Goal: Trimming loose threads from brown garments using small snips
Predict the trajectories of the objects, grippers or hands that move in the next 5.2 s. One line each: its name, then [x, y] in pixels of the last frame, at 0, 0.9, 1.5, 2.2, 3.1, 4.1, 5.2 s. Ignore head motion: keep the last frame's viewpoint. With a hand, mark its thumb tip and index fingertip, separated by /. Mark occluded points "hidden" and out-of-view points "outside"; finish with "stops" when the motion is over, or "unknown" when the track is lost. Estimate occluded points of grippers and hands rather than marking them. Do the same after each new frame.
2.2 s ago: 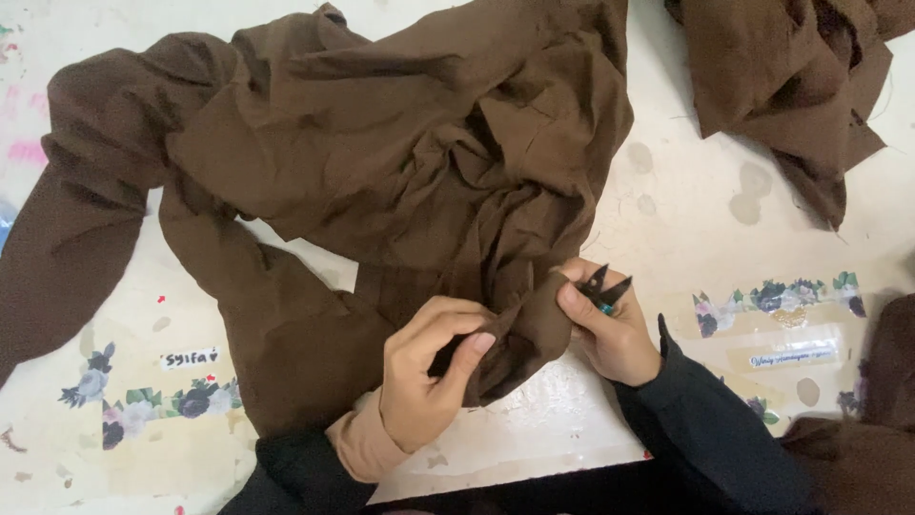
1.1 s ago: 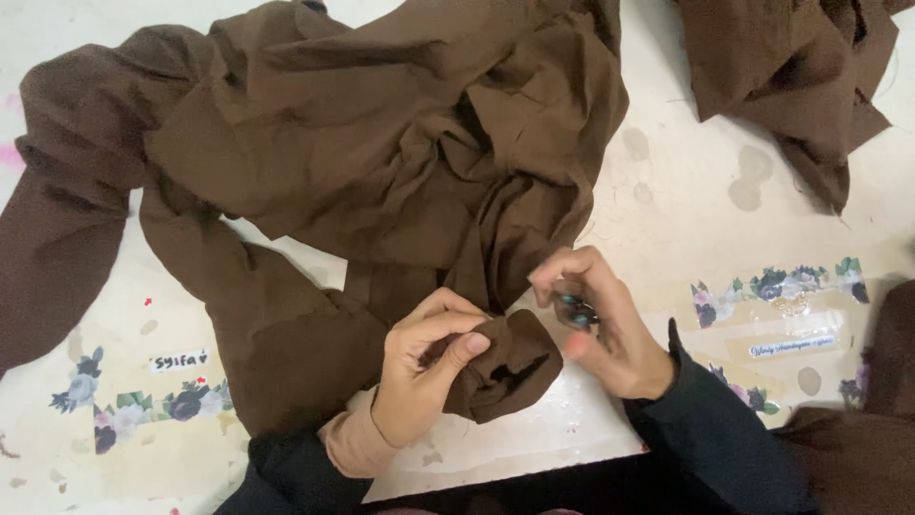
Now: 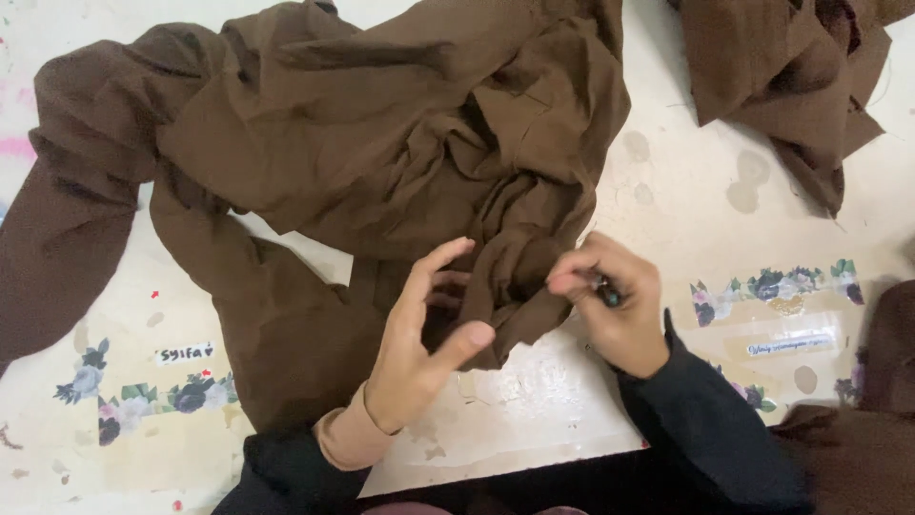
brown long-sleeved shirt: [395, 169] [395, 168] [391, 169] [390, 167] [391, 170] [415, 179] [399, 160]
small black and teal thread snips: [605, 290] [596, 335] [578, 348] [605, 383] [544, 336] [655, 285] [908, 261]
left hand: [485, 320]/[470, 246] [501, 343]/[500, 350] [485, 335]/[494, 323] [487, 353]/[482, 347] [487, 360]/[481, 355] [431, 336]/[473, 360] [451, 356]/[475, 339]
right hand: [556, 273]/[552, 286] [539, 321]/[531, 321] [533, 351]/[528, 315] [544, 385]/[540, 359] [523, 347]/[526, 330] [597, 281]/[590, 287] [890, 216]/[910, 230]

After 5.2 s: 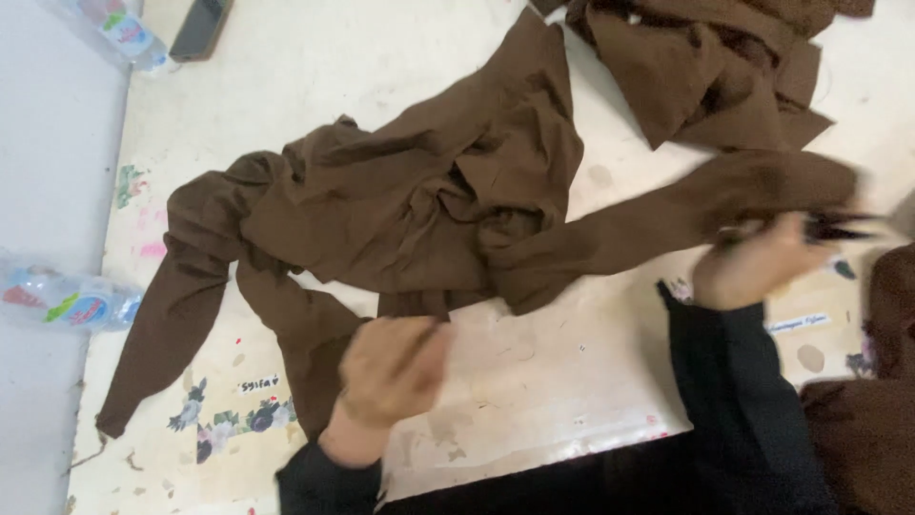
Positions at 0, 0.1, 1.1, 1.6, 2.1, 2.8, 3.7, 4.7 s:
brown long-sleeved shirt: [403, 222] [400, 218] [507, 291] [416, 204] [403, 188] [394, 184] [380, 163] [401, 170]
small black and teal thread snips: [832, 229] [875, 238] [613, 232] [525, 230] [811, 150] [523, 238] [497, 280] [533, 283]
left hand: [434, 345]/[448, 328] [395, 340]/[399, 327] [374, 466]/[386, 398] [316, 254]/[264, 207] [170, 237]/[176, 232] [410, 295]/[374, 227] [391, 274]/[337, 239] [463, 323]/[457, 328]
right hand: [796, 194]/[831, 203] [866, 187]/[895, 200] [824, 322]/[790, 308] [536, 240]/[516, 207] [784, 128]/[808, 125] [529, 249]/[512, 220] [475, 289]/[444, 286] [496, 287]/[507, 299]

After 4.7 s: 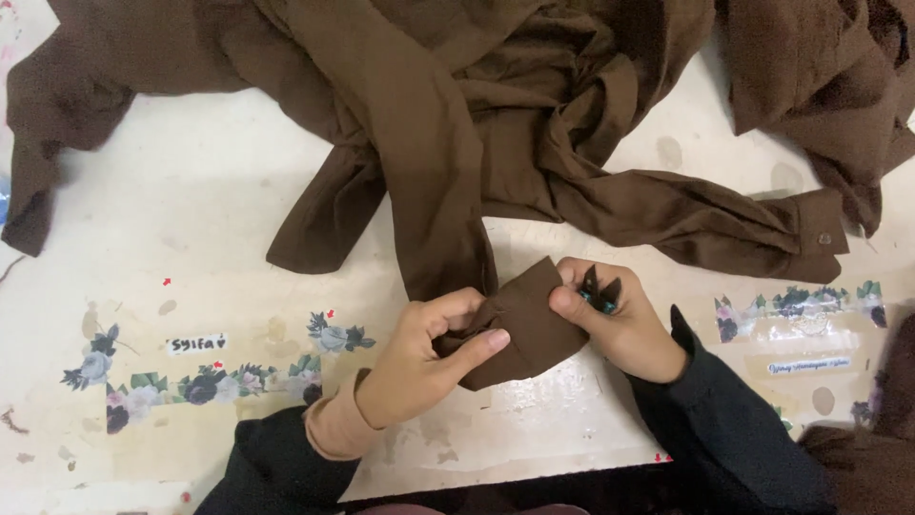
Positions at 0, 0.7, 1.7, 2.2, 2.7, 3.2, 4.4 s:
brown long-sleeved shirt: [450, 93] [463, 101] [459, 101] [463, 94] [469, 86] [456, 79] [451, 77]
small black and teal thread snips: [598, 293] [571, 309] [544, 308] [592, 307] [571, 360] [575, 324] [546, 317]
left hand: [505, 336]/[494, 338] [516, 337]/[500, 336] [503, 335]/[503, 322] [507, 335]/[505, 319] [508, 336]/[516, 315] [507, 334]/[509, 315] [490, 325]/[497, 301]
right hand: [546, 288]/[556, 304] [519, 304]/[515, 311] [518, 324]/[522, 298] [554, 328]/[557, 301] [518, 358]/[520, 312] [550, 371]/[539, 310] [514, 330]/[526, 308]

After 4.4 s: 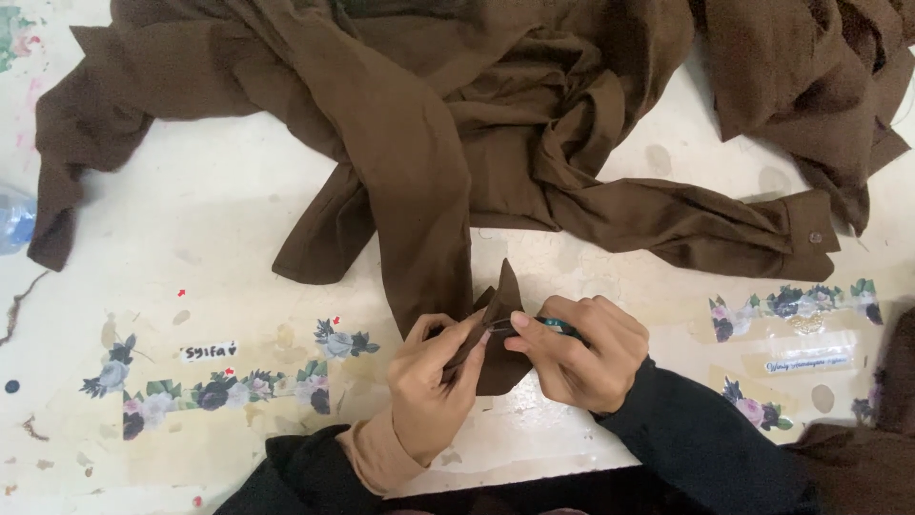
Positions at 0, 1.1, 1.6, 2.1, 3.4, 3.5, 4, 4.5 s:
brown long-sleeved shirt: [440, 103] [446, 100] [434, 99] [441, 99] [424, 144] [432, 143] [431, 143] [429, 135]
small black and teal thread snips: [536, 325] [573, 321] [556, 341] [622, 318] [574, 334] [572, 318] [614, 335] [649, 328]
left hand: [484, 334]/[490, 311] [498, 339]/[499, 340] [480, 319]/[491, 314] [476, 317]/[488, 297] [482, 371]/[465, 272] [473, 372]/[469, 275] [492, 349]/[462, 373] [493, 349]/[477, 290]
right hand: [506, 338]/[516, 317] [556, 309]/[531, 320] [519, 344]/[514, 301] [572, 301]/[581, 306] [522, 333]/[550, 273] [528, 318]/[525, 323] [570, 312]/[560, 273] [603, 284]/[590, 281]

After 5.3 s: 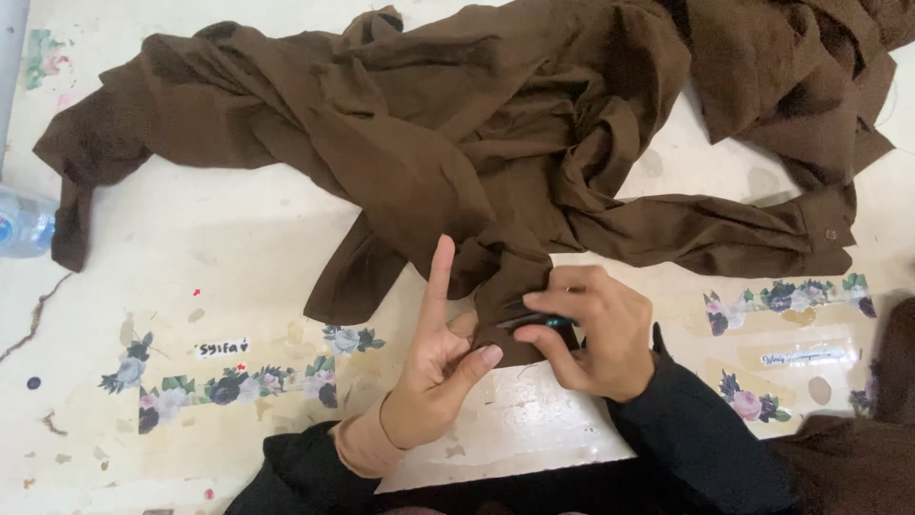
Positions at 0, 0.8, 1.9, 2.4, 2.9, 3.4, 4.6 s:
brown long-sleeved shirt: [440, 132] [436, 130] [437, 136] [447, 139] [471, 127] [458, 115] [453, 114]
small black and teal thread snips: [538, 320] [553, 368] [579, 351] [606, 268] [726, 193] [642, 196] [706, 152]
left hand: [493, 347]/[440, 250] [486, 346]/[428, 238] [461, 344]/[440, 237] [467, 269]/[472, 309] [542, 249]/[542, 268] [495, 214]/[501, 236] [535, 274]/[539, 269]
right hand: [516, 328]/[536, 295] [531, 337]/[521, 357] [543, 309]/[527, 306] [559, 249]/[553, 270] [646, 160]/[613, 187] [568, 184]/[630, 217] [618, 123]/[617, 86]

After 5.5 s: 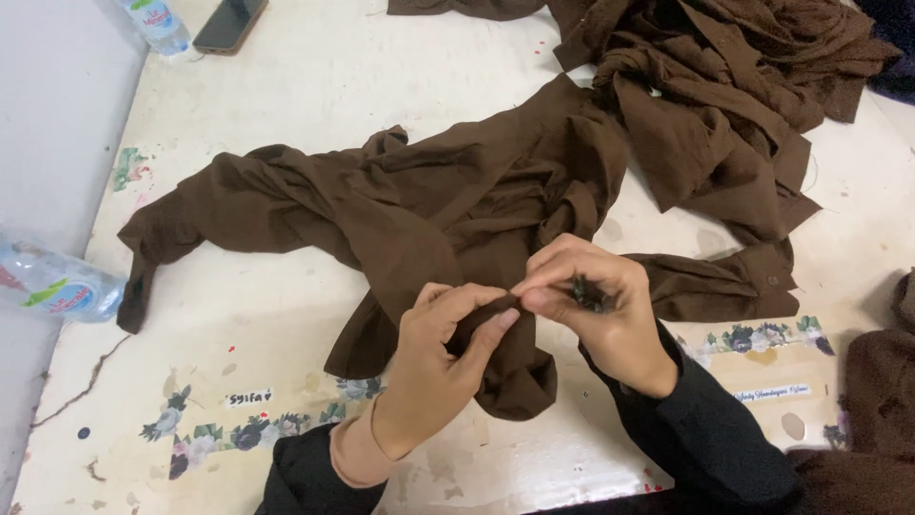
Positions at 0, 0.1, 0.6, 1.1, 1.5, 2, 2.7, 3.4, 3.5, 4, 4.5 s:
small black and teal thread snips: [588, 293] [612, 268] [564, 298] [572, 291] [551, 302] [541, 340] [555, 347] [575, 375] [557, 390] [598, 394] [630, 345]
left hand: [510, 314]/[513, 302] [509, 316]/[513, 309] [505, 321]/[514, 321] [507, 323]/[510, 323] [511, 315]/[512, 329] [501, 342]/[501, 358] [508, 361]/[493, 343] [493, 372]/[480, 389] [496, 375]/[484, 395] [515, 368]/[477, 383] [504, 382]/[508, 386]
right hand: [527, 291]/[523, 291] [554, 268]/[550, 290] [551, 316]/[526, 294] [543, 316]/[527, 285] [521, 299]/[518, 309] [506, 353]/[507, 352] [506, 350]/[506, 353] [523, 391]/[521, 359] [509, 380]/[506, 358] [558, 390]/[552, 405] [591, 333]/[586, 346]

